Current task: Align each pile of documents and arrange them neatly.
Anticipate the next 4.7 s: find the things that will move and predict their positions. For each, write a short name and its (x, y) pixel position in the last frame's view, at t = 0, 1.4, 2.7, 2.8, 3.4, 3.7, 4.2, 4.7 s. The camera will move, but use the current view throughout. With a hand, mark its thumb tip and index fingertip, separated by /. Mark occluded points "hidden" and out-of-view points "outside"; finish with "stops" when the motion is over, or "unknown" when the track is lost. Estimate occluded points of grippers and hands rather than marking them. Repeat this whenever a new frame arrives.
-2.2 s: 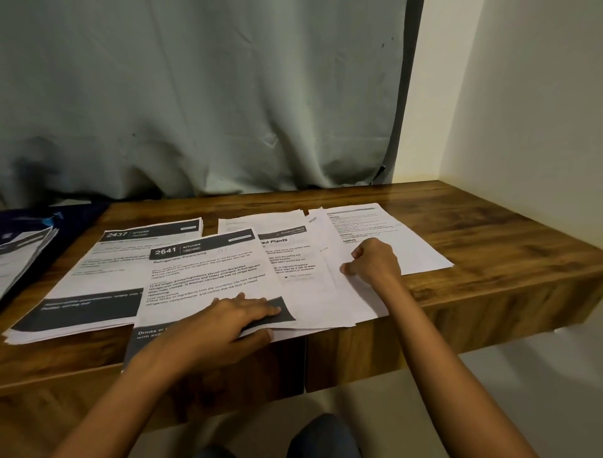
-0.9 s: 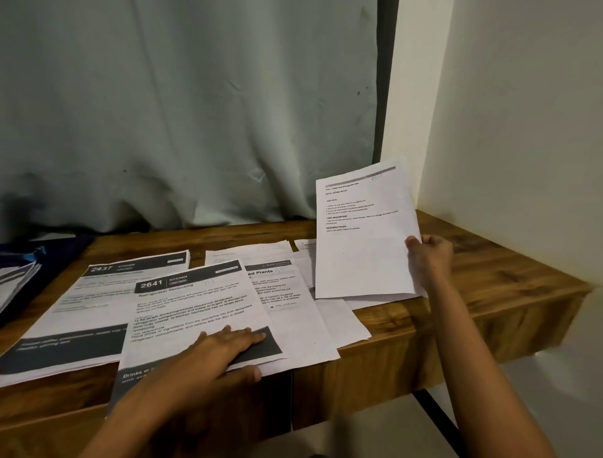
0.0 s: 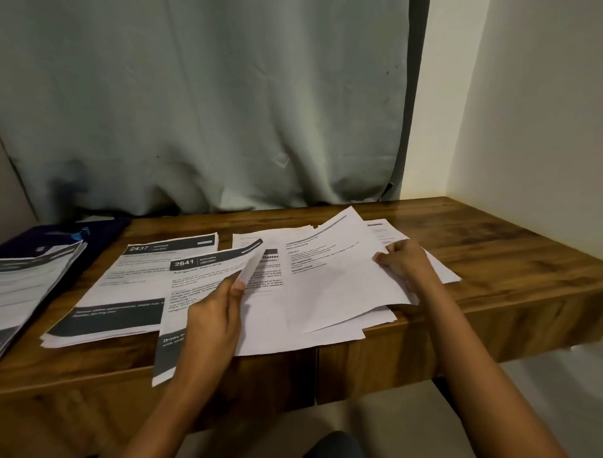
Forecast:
2641 Kitchen document stack: (200, 295) (236, 292) (235, 292) (234, 293) (213, 290) (243, 283) (252, 286) (251, 285)
white sheet with short text: (339, 274) (311, 284) (311, 284) (311, 284) (311, 284) (311, 284) hidden hidden
sheet with QR code and photo: hidden (336, 261) (399, 208) (388, 215) (330, 268) (315, 285) (321, 290) (321, 290)
left hand: (243, 284)/(246, 272) (303, 354)/(300, 304) (290, 342)/(289, 293) (286, 338)/(287, 291) (250, 298)/(253, 288) (273, 312)/(274, 300) (297, 334)/(293, 315) (293, 334)/(298, 307)
right hand: (375, 255)/(384, 255) (352, 268)/(362, 265) (448, 214)/(455, 219) (438, 221)/(445, 224) (374, 249)/(379, 250) (332, 256)/(340, 250) (341, 274)/(354, 269) (346, 271)/(355, 269)

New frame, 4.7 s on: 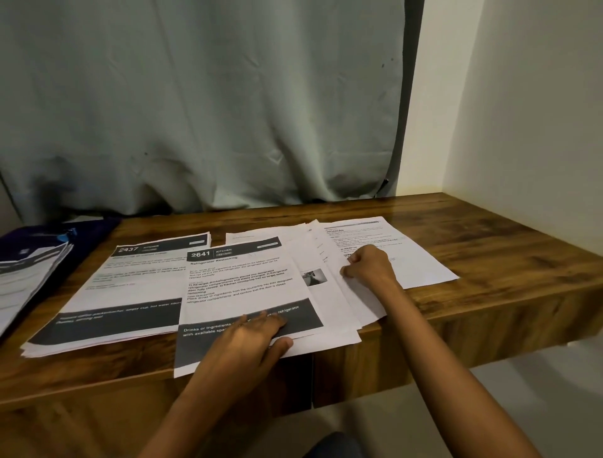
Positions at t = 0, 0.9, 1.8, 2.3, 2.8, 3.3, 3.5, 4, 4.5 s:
2641 Kitchen document stack: (243, 288) (240, 291) (215, 268) (250, 285) (256, 291) (260, 288) (267, 283) (259, 275) (251, 293)
white sheet with text and handwritten mark: (337, 263) (376, 214) (301, 272) (308, 266) hidden hidden hidden hidden hidden
left hand: (288, 340)/(293, 310) (281, 312)/(280, 297) (254, 274)/(252, 256) (271, 286)/(240, 262) (251, 306)/(203, 284) (235, 292)/(200, 282) (247, 289)/(226, 280) (232, 286)/(224, 272) (223, 303)/(198, 296)
right hand: (342, 271)/(351, 269) (426, 219)/(426, 220) (341, 255)/(340, 258) (319, 258)/(327, 276) (296, 293)/(321, 276) (299, 292)/(323, 277) (298, 292)/(324, 276) (302, 280)/(321, 273) (314, 296)/(328, 276)

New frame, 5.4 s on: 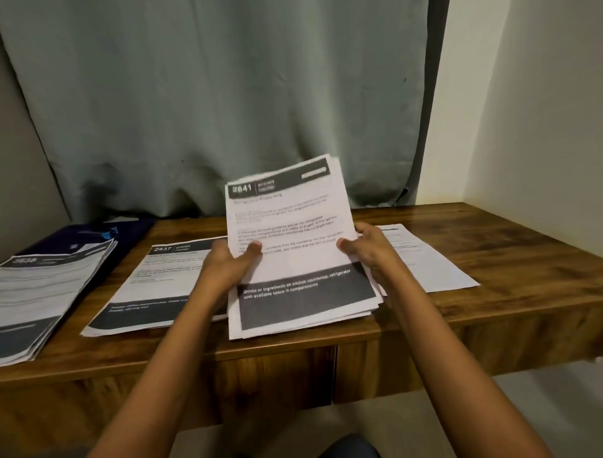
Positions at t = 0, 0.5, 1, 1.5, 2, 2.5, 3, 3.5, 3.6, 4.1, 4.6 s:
2641 Kitchen document stack: (295, 246) (297, 183) (289, 196) (285, 198) (286, 190) (287, 197) (284, 203) (285, 193) (292, 189) (301, 199) (379, 210)
left hand: (259, 240)/(246, 242) (251, 185)/(245, 183) (261, 192)/(246, 189) (246, 168)/(239, 167) (249, 150)/(251, 149) (255, 126)/(259, 119) (256, 123)/(264, 127) (242, 111)/(248, 118) (239, 106)/(245, 111) (237, 136)/(244, 139) (338, 215)/(345, 205)
right hand: (340, 242)/(338, 230) (338, 206)/(337, 195) (331, 206)/(332, 196) (337, 185)/(333, 177) (339, 166)/(335, 159) (339, 172)/(333, 168) (286, 143)/(284, 116) (350, 118)/(342, 130) (354, 119)/(338, 128) (354, 212)/(344, 209) (419, 220)/(414, 228)

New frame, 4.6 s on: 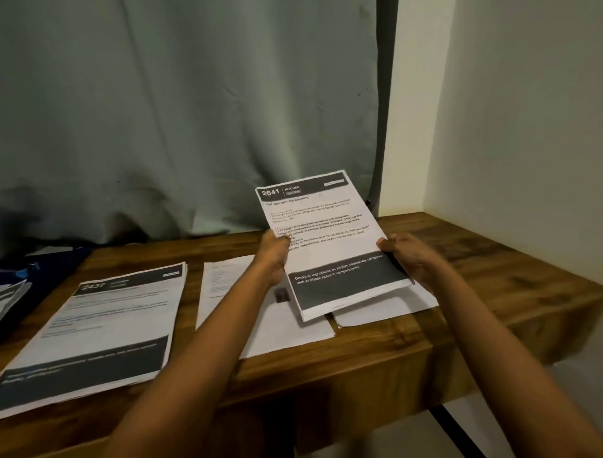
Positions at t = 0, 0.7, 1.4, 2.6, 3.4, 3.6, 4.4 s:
2641 Kitchen document stack: (330, 241) (433, 239) (477, 255) (349, 266) (349, 266) (349, 266) hidden
2437 Kitchen document stack: (104, 330) (104, 330) (104, 330) (104, 330) (34, 350) (9, 358) outside
3638 Dressing Table document stack: (9, 297) (9, 297) (9, 297) (9, 297) (9, 297) (9, 297) outside
left hand: (294, 238)/(302, 227) (393, 252)/(392, 238) (443, 266)/(433, 258) (180, 294)/(168, 283) (71, 331)/(41, 329) (57, 326)/(33, 318) outside
right hand: (379, 241)/(374, 248) (484, 264)/(483, 256) (522, 263)/(527, 265) (222, 292)/(224, 293) (144, 324)/(161, 306) (140, 318)/(158, 302) outside

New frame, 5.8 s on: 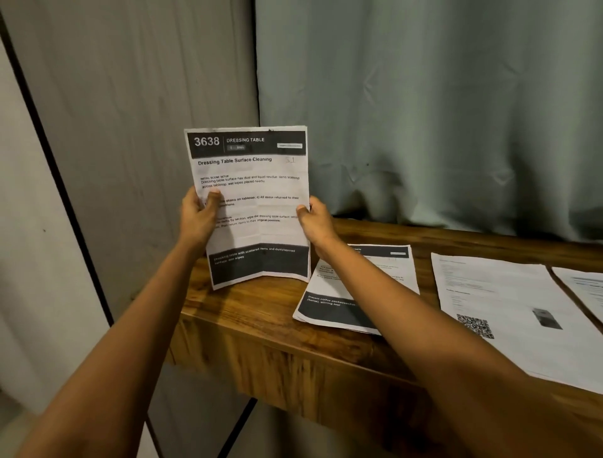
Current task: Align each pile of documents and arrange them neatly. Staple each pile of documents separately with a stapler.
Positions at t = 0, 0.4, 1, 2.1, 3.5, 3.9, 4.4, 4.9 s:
3638 Dressing Table document stack: (254, 206) (270, 215) (271, 204) (265, 213) (295, 306) (299, 312) (297, 310) (302, 310)
blue and silver stapler: (289, 222) (289, 222) (289, 222) (289, 222) (289, 222) (288, 222) (284, 223) (286, 208)
left hand: (219, 187)/(215, 187) (226, 192)/(235, 181) (224, 125)/(231, 110) (223, 126)/(225, 126) (245, 240)/(250, 237) (248, 243)/(253, 239) stops
right hand: (298, 207)/(293, 203) (316, 209)/(306, 202) (313, 198)/(307, 192) (297, 126)/(296, 129) (319, 229)/(316, 224) (292, 223)/(299, 215) (288, 227)/(292, 220) (290, 204)/(285, 207)

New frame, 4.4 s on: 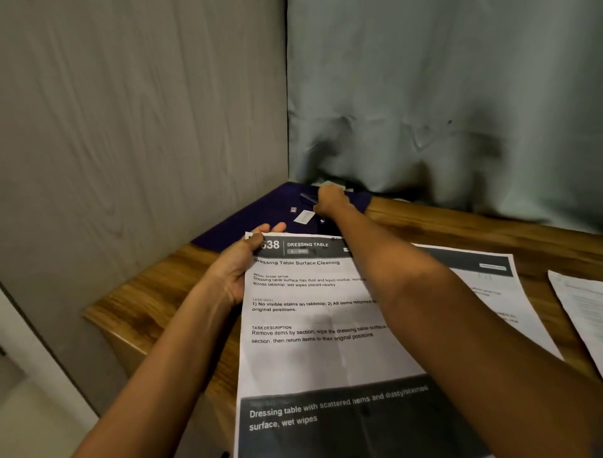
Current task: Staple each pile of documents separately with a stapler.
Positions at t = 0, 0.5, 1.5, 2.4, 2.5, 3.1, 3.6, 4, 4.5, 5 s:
3638 Dressing Table document stack: (325, 326) (333, 330) (326, 340) (329, 337) (330, 337) (331, 335) (331, 338) (332, 336) (329, 337) (326, 332)
blue and silver stapler: (311, 199) (318, 181) (310, 196) (310, 192) (307, 194) (268, 201) (265, 204) (267, 210) stops
left hand: (264, 233)/(273, 226) (264, 231)/(274, 226) (263, 225)/(274, 223) (245, 229)/(250, 224) (244, 229)/(250, 224) (244, 226)/(246, 219) (245, 227)/(247, 219) (245, 227)/(245, 220) (249, 226)/(246, 222) (269, 239)/(256, 238)
right hand: (318, 208)/(323, 198) (326, 178)/(320, 182) (300, 197)/(310, 180) (310, 191)/(300, 188) (306, 196)/(296, 192) (263, 201)/(263, 204) (262, 200)/(264, 209) (263, 206)/(269, 217) (259, 208)/(261, 215) (261, 212)/(259, 213)

